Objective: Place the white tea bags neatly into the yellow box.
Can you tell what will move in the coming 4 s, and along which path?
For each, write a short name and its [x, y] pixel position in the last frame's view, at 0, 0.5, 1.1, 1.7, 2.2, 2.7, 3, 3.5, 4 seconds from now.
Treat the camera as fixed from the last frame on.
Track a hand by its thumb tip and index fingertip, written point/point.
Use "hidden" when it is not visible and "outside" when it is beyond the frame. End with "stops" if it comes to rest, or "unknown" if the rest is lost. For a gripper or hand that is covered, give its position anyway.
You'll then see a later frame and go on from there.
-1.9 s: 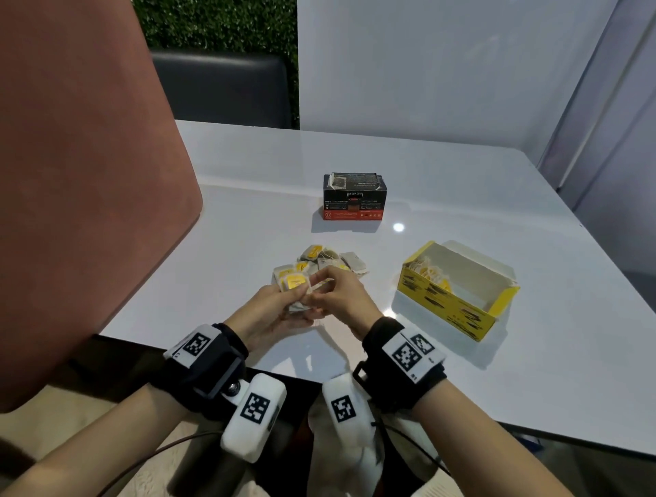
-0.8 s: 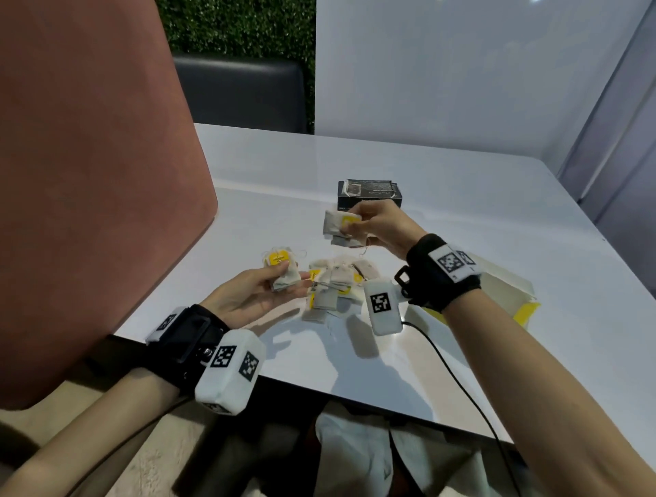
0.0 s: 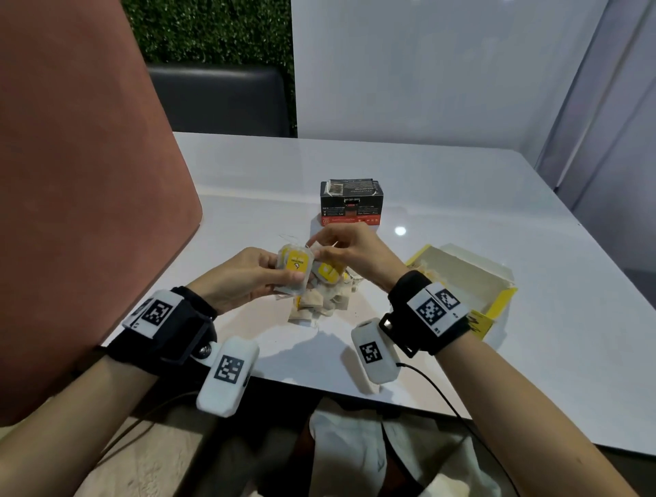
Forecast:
stack of white tea bags: [294, 268] [291, 272] [287, 286] [309, 288] [309, 283] [314, 273] [373, 260] [471, 280] [448, 287]
white tea bag with yellow tag: [328, 270] [328, 285] [340, 290] hidden hidden hidden hidden hidden hidden
left hand: [305, 278]/[309, 278] [301, 285]/[303, 285] [295, 282]/[306, 292] [293, 255]/[330, 271] [309, 267]/[326, 272] [320, 282]/[331, 271] [373, 270]/[333, 210] [417, 281]/[415, 251] [409, 281]/[405, 261]
right hand: [309, 251]/[308, 245] [317, 274]/[311, 264] [326, 274]/[320, 271] [318, 277]/[319, 273] [318, 279]/[320, 283] [322, 276]/[331, 278] [374, 270]/[361, 243] [482, 275]/[457, 270] [462, 292]/[440, 279]

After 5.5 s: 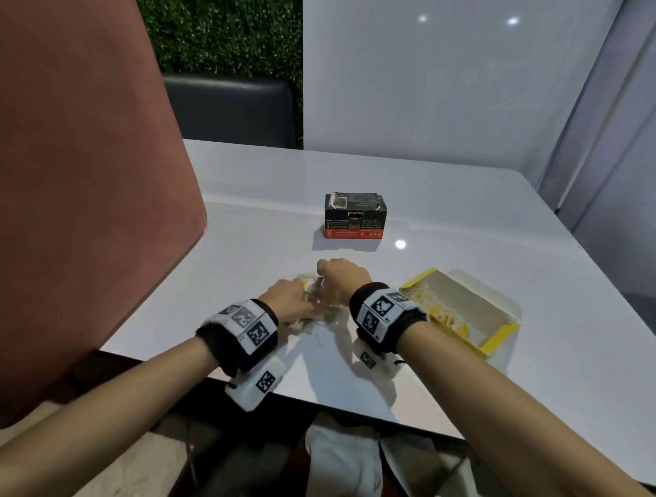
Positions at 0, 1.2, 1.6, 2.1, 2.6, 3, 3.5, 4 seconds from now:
stack of white tea bags: hidden [321, 284] [320, 287] [314, 290] [305, 298] [306, 294] [316, 301] [305, 300]
left hand: [322, 309]/[307, 311] [309, 296]/[317, 287] [303, 303]/[320, 294] [308, 283]/[330, 283] [296, 288]/[315, 296] [300, 292]/[317, 300] [312, 303]/[327, 302] [314, 312]/[327, 308]
right hand: [317, 287]/[323, 275] [342, 274]/[339, 258] [334, 284]/[332, 262] [318, 295]/[320, 275] [317, 284]/[310, 286] [307, 305]/[297, 280] [321, 285]/[316, 294] [322, 299]/[313, 291]

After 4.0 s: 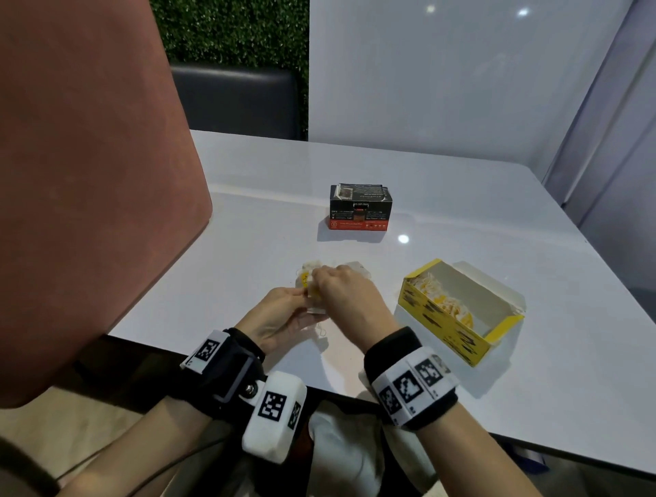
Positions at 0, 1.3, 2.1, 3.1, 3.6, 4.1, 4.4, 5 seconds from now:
stack of white tea bags: [311, 288] [264, 275] [288, 271] [321, 284] [327, 281] [345, 278] [347, 279] [470, 259]
left hand: [319, 301]/[332, 296] [271, 277]/[278, 271] [292, 269]/[303, 271] [314, 255]/[343, 276] [332, 265]/[348, 273] [352, 286]/[363, 280] [358, 302]/[364, 279] [439, 287]/[426, 243]
right hand: [327, 288]/[318, 280] [316, 262]/[309, 259] [311, 255]/[304, 245] [326, 257]/[335, 265] [331, 258]/[339, 261] [340, 274]/[332, 261] [347, 289]/[334, 269] [482, 252]/[462, 257]

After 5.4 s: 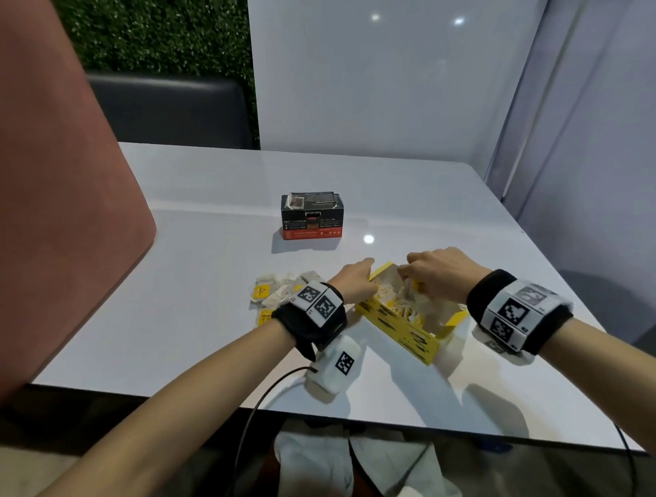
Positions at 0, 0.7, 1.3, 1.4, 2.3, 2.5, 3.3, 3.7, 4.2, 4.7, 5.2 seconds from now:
stack of white tea bags: hidden hidden hidden hidden hidden [253, 305] [273, 306] [248, 298] [240, 296] [253, 294] [254, 277]
white tea bag with yellow tag: hidden hidden hidden hidden hidden hidden hidden hidden [303, 290] [307, 276] [291, 272]
left hand: [370, 285]/[372, 267] [370, 282]/[373, 286] [363, 282]/[375, 287] [368, 285]/[375, 280] [273, 333]/[258, 317] [266, 320]/[257, 319] [273, 307]/[284, 307] [240, 281]/[263, 288] [249, 284]/[256, 287] [264, 287]/[271, 289] [265, 275]/[273, 275]
right hand: [418, 274]/[402, 271] [413, 268]/[401, 260] [394, 286]/[382, 283] [398, 287]/[388, 287] [289, 316]/[295, 295] [295, 310]/[298, 303] [301, 283]/[298, 269] [266, 301]/[253, 300] [294, 295]/[311, 268] [303, 277]/[310, 272] [291, 287]/[291, 277]

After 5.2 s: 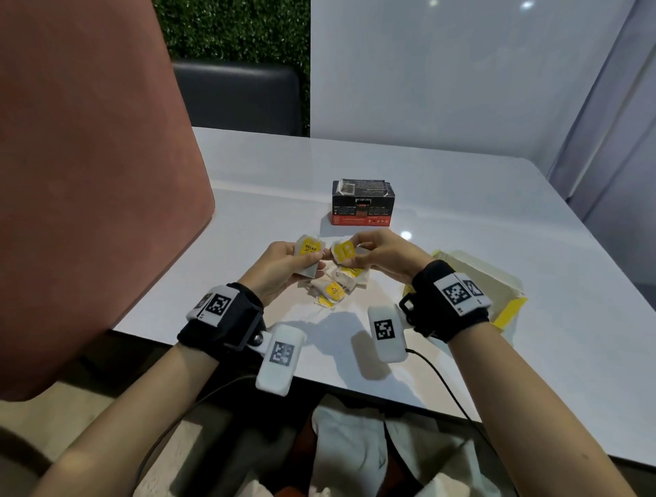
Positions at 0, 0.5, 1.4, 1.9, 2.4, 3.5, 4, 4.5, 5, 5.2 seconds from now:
open yellow cardboard box: [479, 290] [479, 290] [479, 290] [479, 290] [479, 290] [479, 290] [479, 290] [479, 290] [464, 297] [463, 301]
stack of white tea bags: [309, 255] [312, 251] [309, 261] [326, 282] [327, 284] [334, 265] [346, 253] [442, 241] [467, 283] hidden
left hand: [319, 253]/[326, 255] [329, 249]/[330, 250] [325, 259]/[327, 260] [314, 255]/[349, 273] [321, 263]/[341, 267] [332, 243]/[351, 253] [346, 262]/[340, 237] [433, 260]/[399, 206] [410, 264]/[414, 271] [410, 266]/[419, 273]
right hand: [343, 268]/[343, 258] [326, 263]/[336, 260] [328, 253]/[346, 251] [320, 249]/[338, 269] [330, 275]/[333, 269] [347, 259]/[343, 261] [354, 249]/[354, 226] [451, 236]/[433, 236] [473, 288]/[461, 274] [452, 287]/[444, 282]

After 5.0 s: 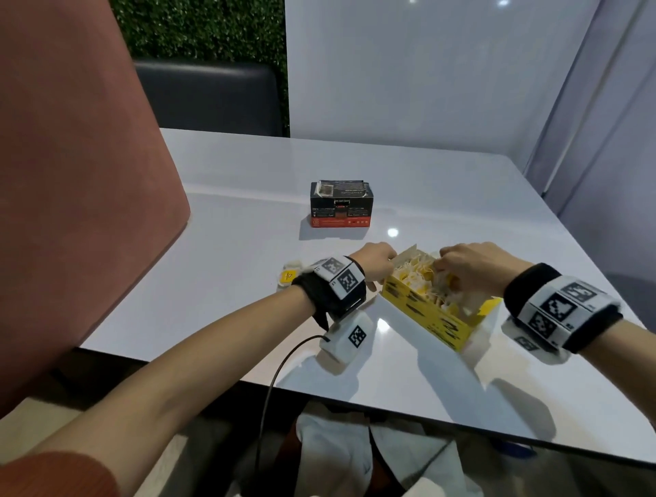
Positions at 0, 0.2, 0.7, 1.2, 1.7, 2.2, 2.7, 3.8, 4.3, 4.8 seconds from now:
white tea bag with yellow tag: hidden hidden hidden [290, 275] [291, 276] [294, 263] [308, 259] [318, 238] [324, 234] [313, 246]
bunch of white tea bags: hidden hidden hidden hidden hidden [330, 260] [350, 257] [355, 246] [362, 228] [362, 241]
left hand: [388, 266]/[393, 273] [388, 268]/[398, 274] [394, 270]/[405, 272] [302, 242]/[312, 234] [297, 281]/[278, 262] [299, 273]/[297, 264] [312, 262]/[311, 250] [328, 249]/[320, 228] [324, 246]/[324, 238] [306, 234]/[319, 229]
right hand: [451, 288]/[439, 274] [430, 287]/[423, 282] [428, 288]/[412, 266] [381, 263]/[379, 239] [298, 303]/[318, 263] [328, 278]/[329, 268] [342, 267]/[342, 256] [351, 243]/[352, 237] [354, 230]/[352, 222] [354, 235]/[351, 234]

